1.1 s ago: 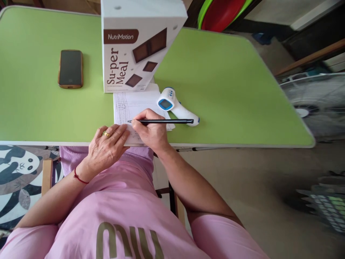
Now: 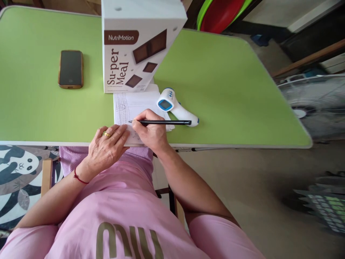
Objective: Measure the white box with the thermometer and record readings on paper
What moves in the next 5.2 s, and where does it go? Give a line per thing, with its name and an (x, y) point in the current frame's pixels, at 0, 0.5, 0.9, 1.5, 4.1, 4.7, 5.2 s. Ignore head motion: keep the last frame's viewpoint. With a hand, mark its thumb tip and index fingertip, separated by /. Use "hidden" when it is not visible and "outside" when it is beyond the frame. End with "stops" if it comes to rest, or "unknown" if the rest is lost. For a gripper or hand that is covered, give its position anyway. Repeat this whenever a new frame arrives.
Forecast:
white Super Meal box: (136, 50) (136, 50) (136, 50) (136, 50) (126, 72) (126, 70) (127, 66)
white and blue infrared thermometer: (175, 107) (175, 107) (175, 107) (175, 107) (153, 152) (149, 148) (153, 153)
black pen: (161, 122) (163, 122) (168, 121) (163, 122) (157, 117) stops
left hand: (129, 145)/(130, 132) (129, 144)/(130, 133) (129, 144)/(129, 133) (129, 144)/(129, 132) (107, 112)/(94, 97) (107, 112)/(95, 96) (108, 115)/(97, 100)
right hand: (135, 120)/(137, 124) (136, 120)/(138, 124) (139, 120)/(140, 124) (137, 120)/(139, 125) (119, 168)/(122, 168) (118, 167)/(122, 168) (125, 179)/(123, 158)

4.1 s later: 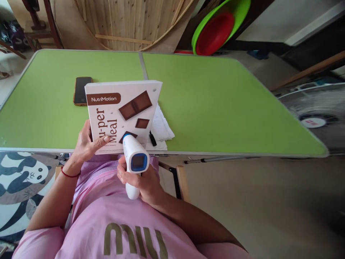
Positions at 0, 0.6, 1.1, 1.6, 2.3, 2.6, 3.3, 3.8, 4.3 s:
white Super Meal box: (122, 117) (121, 115) (121, 115) (125, 87) (129, 91) stops
white and blue infrared thermometer: (134, 163) (132, 161) (133, 163) (161, 124) stops
black pen: (151, 136) (151, 136) (151, 136) (151, 136) (151, 136) (142, 134) (155, 138) (150, 139) (149, 140)
left hand: (111, 136)/(103, 124) (112, 136)/(104, 122) (112, 138)/(105, 125) (118, 110)/(110, 93) (120, 110)/(116, 95) (119, 142)/(114, 125) (128, 155)/(131, 144) stops
right hand: (119, 173)/(122, 174) (118, 172)/(122, 174) (123, 180)/(122, 167) (154, 130)/(162, 121) (139, 133)/(140, 128) (143, 130)/(136, 127) (135, 133)/(135, 133) (134, 137)/(135, 140) (133, 137)/(134, 140)

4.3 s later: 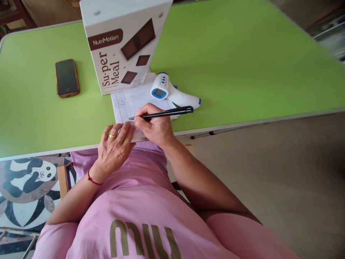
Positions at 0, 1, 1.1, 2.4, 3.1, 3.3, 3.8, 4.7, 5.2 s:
black pen: (162, 114) (164, 113) (163, 113) (164, 112) (165, 114) (165, 114) (166, 114) (146, 112) (144, 111)
smartphone in orange case: (67, 78) (67, 78) (67, 78) (67, 78) (67, 78) (67, 78) (67, 78) (67, 78) (68, 90)
left hand: (133, 140)/(134, 126) (133, 141)/(134, 127) (133, 141)/(133, 127) (133, 141)/(133, 127) (133, 141)/(134, 127) (133, 141)/(134, 127) (132, 141)/(134, 127) (82, 98)/(57, 80) (85, 106)/(50, 80)
right hand: (136, 117)/(138, 121) (138, 117)/(140, 121) (138, 117)/(140, 121) (139, 117)/(141, 121) (139, 117)/(141, 121) (139, 117)/(141, 121) (141, 116)/(143, 121) (148, 102)/(134, 101) (122, 126)/(110, 116)

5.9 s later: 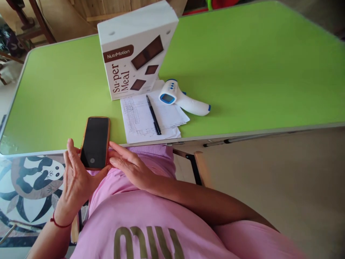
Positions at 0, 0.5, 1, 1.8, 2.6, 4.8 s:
smartphone in orange case: (95, 143) (106, 155) (110, 163) (114, 160) (117, 162) hidden
left hand: (110, 164)/(71, 138) (92, 157)/(111, 155) (90, 160)/(114, 154) (96, 162)/(126, 162) (98, 162)/(127, 160) unknown
right hand: (107, 157)/(102, 140) (125, 169)/(118, 151) (130, 167)/(121, 156) (131, 181)/(126, 154) (137, 174)/(130, 151) (124, 178)/(117, 165)

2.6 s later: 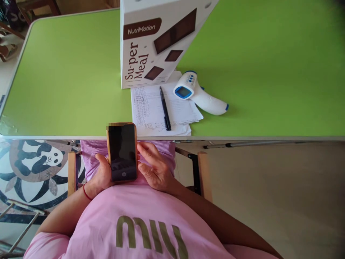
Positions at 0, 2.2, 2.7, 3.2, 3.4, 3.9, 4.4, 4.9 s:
smartphone in orange case: (122, 153) hidden hidden (127, 150) stops
right hand: (139, 167)/(136, 143) (125, 169)/(120, 155) (130, 166)/(125, 155) (150, 169)/(136, 152) (154, 169)/(140, 154) (155, 168)/(141, 154) (153, 166)/(139, 155) (152, 165)/(139, 155)

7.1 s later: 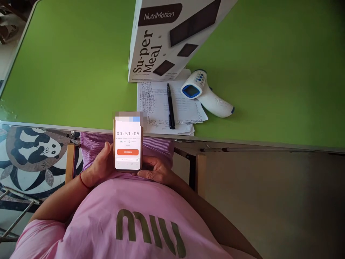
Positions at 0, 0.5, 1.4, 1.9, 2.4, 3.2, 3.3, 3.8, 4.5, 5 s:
smartphone in orange case: (128, 142) (126, 142) (94, 87) (94, 78) (94, 76) (94, 73) (94, 73) (95, 73) (93, 74) (92, 74)
left hand: (110, 143)/(132, 143) (120, 171)/(126, 154) (89, 114)/(92, 102) (88, 102)/(90, 91) unknown

